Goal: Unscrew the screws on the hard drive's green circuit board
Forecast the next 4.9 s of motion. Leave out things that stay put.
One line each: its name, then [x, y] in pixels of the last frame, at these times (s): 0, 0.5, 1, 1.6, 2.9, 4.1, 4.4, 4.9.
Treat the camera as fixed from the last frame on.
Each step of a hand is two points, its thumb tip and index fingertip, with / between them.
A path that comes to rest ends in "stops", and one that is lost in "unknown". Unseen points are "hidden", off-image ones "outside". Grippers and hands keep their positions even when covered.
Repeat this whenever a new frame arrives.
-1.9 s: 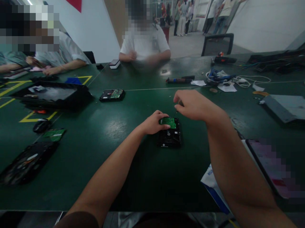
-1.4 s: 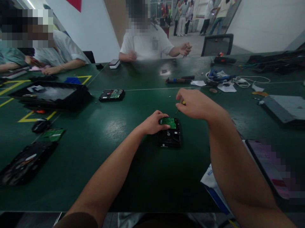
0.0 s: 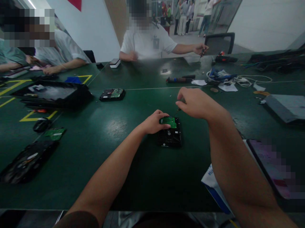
yellow and black screwdriver: [182, 104] [179, 104] [181, 104] [178, 104] [174, 105] stops
right hand: [179, 102]/[177, 100] [179, 104]/[174, 101] [179, 104]/[178, 102] [171, 99]/[174, 101] [171, 93]/[167, 97] [170, 94]/[171, 99] [170, 93]/[167, 96] [167, 94]/[168, 102]

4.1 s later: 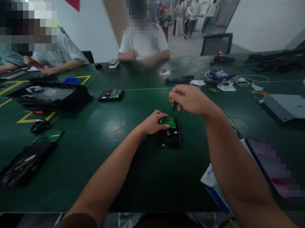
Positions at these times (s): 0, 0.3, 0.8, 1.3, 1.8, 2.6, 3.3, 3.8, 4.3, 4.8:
right hand: [168, 94]/[170, 100] [169, 93]/[166, 96] [166, 94]/[167, 103] [172, 97]/[174, 101] [167, 95]/[166, 100] [167, 98]/[169, 104] [171, 98]/[174, 106] [167, 95]/[168, 101] [167, 94]/[165, 103] [169, 100]/[173, 103]

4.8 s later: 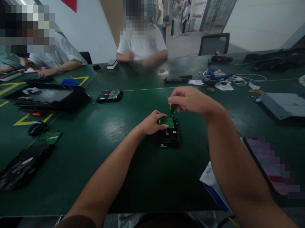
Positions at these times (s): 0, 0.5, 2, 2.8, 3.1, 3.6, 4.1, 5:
right hand: [167, 100]/[171, 103] [166, 97]/[168, 100] [167, 97]/[172, 100] [166, 95]/[168, 100] [164, 96]/[163, 100] [166, 94]/[165, 100] [169, 98]/[171, 100] [164, 97]/[164, 103]

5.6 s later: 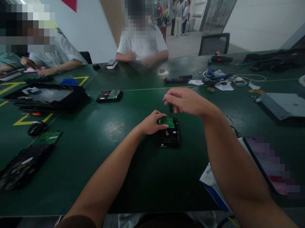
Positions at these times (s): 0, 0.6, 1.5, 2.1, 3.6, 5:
yellow and black screwdriver: [171, 107] [170, 106] [175, 107] [174, 107] [177, 107] [175, 106]
right hand: [164, 97]/[165, 103] [165, 97]/[166, 101] [169, 96]/[171, 101] [166, 89]/[167, 106] [174, 93]/[177, 101] [170, 92]/[174, 102]

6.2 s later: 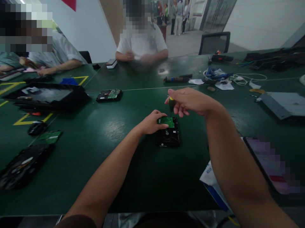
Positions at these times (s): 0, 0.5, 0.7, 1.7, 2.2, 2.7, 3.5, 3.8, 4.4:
right hand: [166, 90]/[167, 104] [170, 93]/[176, 101] [169, 93]/[169, 102] [166, 93]/[173, 103] [165, 93]/[166, 106] [172, 91]/[173, 101] [167, 91]/[167, 104] [165, 94]/[170, 104] [164, 93]/[168, 105]

